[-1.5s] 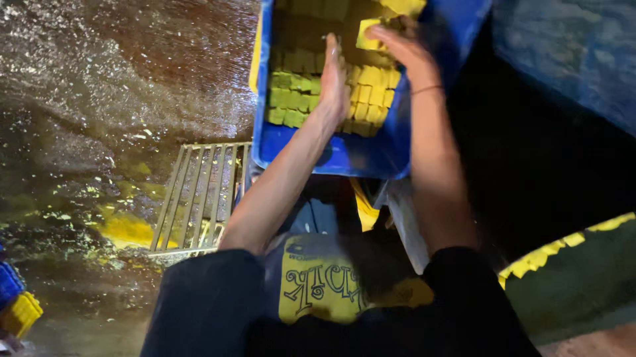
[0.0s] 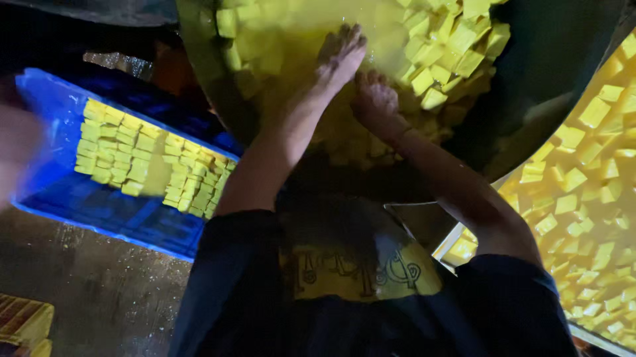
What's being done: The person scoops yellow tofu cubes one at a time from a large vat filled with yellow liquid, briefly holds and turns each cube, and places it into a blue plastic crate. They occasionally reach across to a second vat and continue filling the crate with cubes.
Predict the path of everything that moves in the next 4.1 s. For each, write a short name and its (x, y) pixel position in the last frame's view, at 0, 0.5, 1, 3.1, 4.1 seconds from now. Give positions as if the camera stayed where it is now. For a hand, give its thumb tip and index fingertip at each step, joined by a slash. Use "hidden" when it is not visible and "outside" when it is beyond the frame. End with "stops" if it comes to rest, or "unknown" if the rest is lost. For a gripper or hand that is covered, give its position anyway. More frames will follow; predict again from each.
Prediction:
stack of yellow tofu cubes: hidden hidden hidden outside (228, 142)
left hand: (359, 48)/(368, 31) (367, 58)/(367, 46) (410, 5)/outside outside (200, 140)/(202, 121)
right hand: (357, 102)/(360, 80) (380, 54)/(365, 59) outside (302, 23)/(304, 8) (195, 192)/(141, 155)

